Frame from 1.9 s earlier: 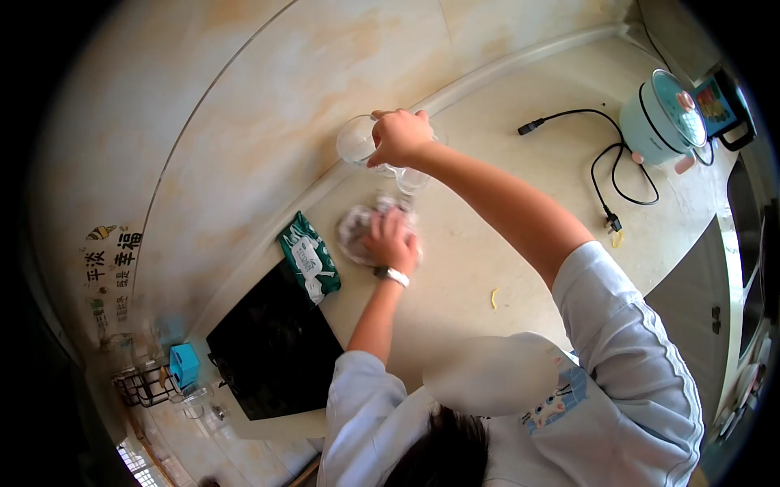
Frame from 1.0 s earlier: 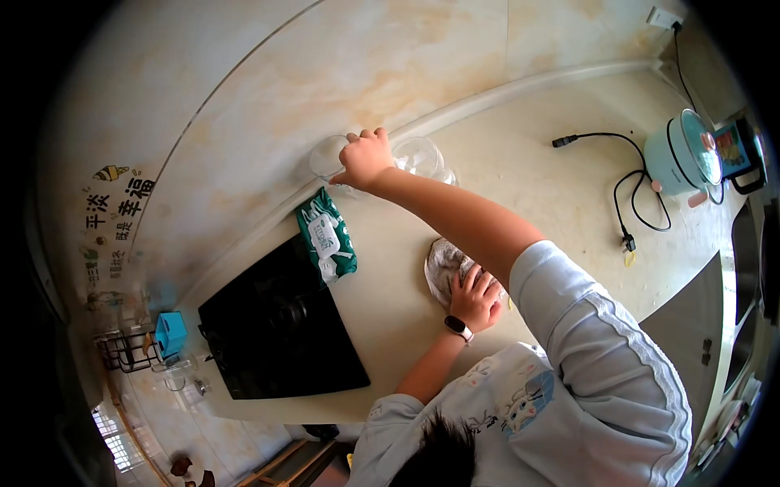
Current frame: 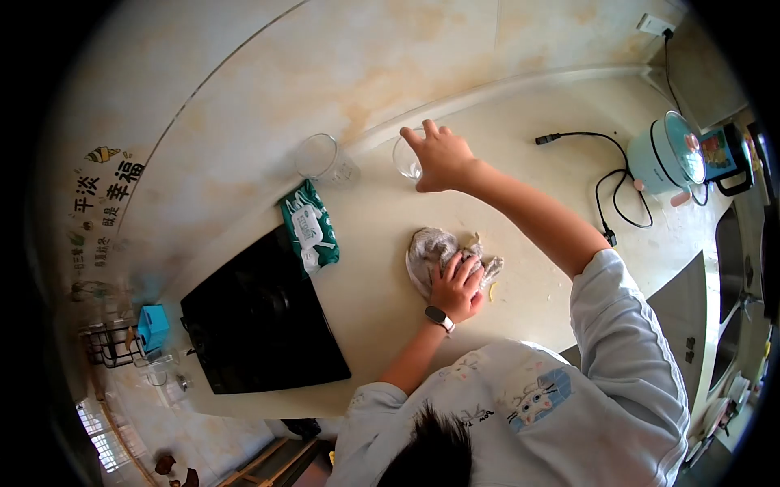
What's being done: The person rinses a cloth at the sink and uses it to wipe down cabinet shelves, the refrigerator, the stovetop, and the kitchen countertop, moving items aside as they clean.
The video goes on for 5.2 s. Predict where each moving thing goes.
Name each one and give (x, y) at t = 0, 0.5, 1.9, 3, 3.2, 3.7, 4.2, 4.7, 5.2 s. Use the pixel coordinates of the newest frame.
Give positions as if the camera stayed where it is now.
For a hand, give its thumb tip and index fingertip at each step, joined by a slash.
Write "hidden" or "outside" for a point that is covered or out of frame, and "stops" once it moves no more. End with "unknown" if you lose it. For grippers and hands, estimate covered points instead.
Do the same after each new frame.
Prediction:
grey-white cleaning cloth: (441, 258) (401, 168) (460, 205) (455, 223) (394, 302) (509, 286) (469, 284) (492, 221) (551, 234)
wide clear glass cup: (416, 155) (520, 111) (367, 147) stops
black power cord: (615, 178) (615, 178) (615, 178) (603, 186) (596, 194) (685, 198) (646, 226) (640, 224) (438, 221)
left hand: (476, 290)/(481, 269) (437, 164)/(414, 141) (491, 210)/(470, 182) (463, 253)/(461, 221) (408, 320)/(401, 296) (530, 304)/(522, 286) (486, 304)/(472, 291) (517, 248)/(508, 228) (572, 269)/(564, 238)
right hand: (425, 190)/(409, 131) (531, 128)/(520, 68) (547, 166)/(514, 127) (620, 182)/(617, 174) (612, 185)/(611, 176) (705, 202)/(706, 191) (679, 215)/(679, 201) (663, 213)/(663, 201) (461, 210)/(463, 194)

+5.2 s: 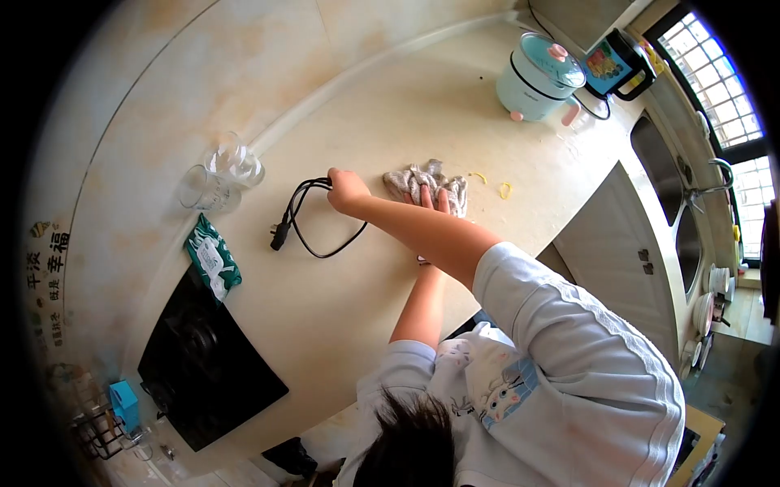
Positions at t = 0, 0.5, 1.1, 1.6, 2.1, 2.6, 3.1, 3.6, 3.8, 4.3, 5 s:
grey-white cleaning cloth: (427, 190) (331, 135) (378, 122) (446, 153) (424, 74) (472, 122) (430, 140) (433, 194) (505, 214) (610, 222) (553, 169)
thin yellow scrap: (479, 177) (479, 177) (393, 152) (435, 205) (435, 205) (435, 205) (435, 205) (435, 205) hidden hidden hidden
left hand: (462, 216)/(441, 189) (355, 142)/(317, 135) (385, 136)/(363, 117) (431, 158)/(424, 128) (424, 86)/(410, 68) (468, 126)/(468, 99) (421, 147)/(419, 140) (440, 217)/(430, 178) (512, 240)/(511, 201) (602, 230)/(599, 209) (557, 192)/(559, 167)
right hand: (327, 196)/(326, 181) (601, 168)/(608, 147) (624, 261)/(628, 246) (614, 252)/(614, 238) (615, 290)/(618, 280) (608, 309)/(611, 300) (601, 290)/(605, 278) (580, 297)/(583, 284) (584, 313)/(588, 301) (606, 333)/(612, 325) (622, 295)/(626, 286)

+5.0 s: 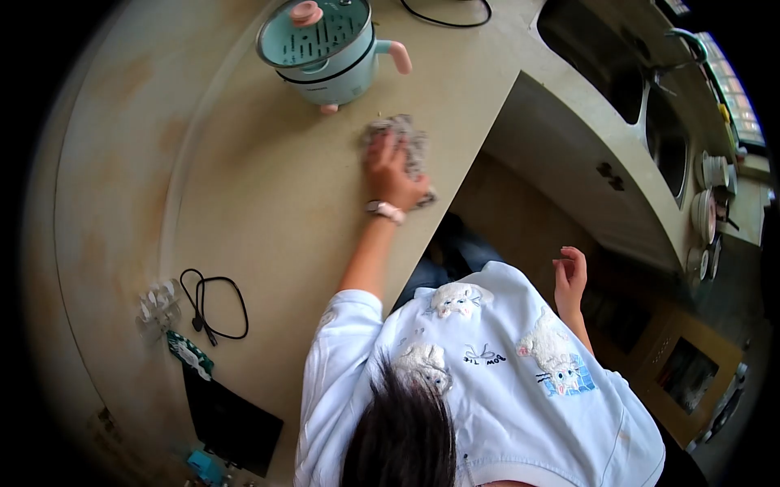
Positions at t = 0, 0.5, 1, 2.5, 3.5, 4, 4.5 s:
grey-white cleaning cloth: (400, 149) (389, 212) (266, 240) (364, 206) (311, 213) (203, 162) (271, 85)
left hand: (417, 174)/(407, 141) (386, 239)/(359, 210) (281, 228)/(257, 231) (389, 242)/(369, 215) (320, 222)/(302, 205) (209, 159)/(198, 163) (279, 92)/(283, 74)
right hand: (560, 264)/(564, 251) (555, 182)/(556, 166) (530, 209)/(529, 193) (362, 243)/(343, 227) (516, 232)/(520, 218) (542, 295)/(547, 287) (536, 302)/(541, 291)

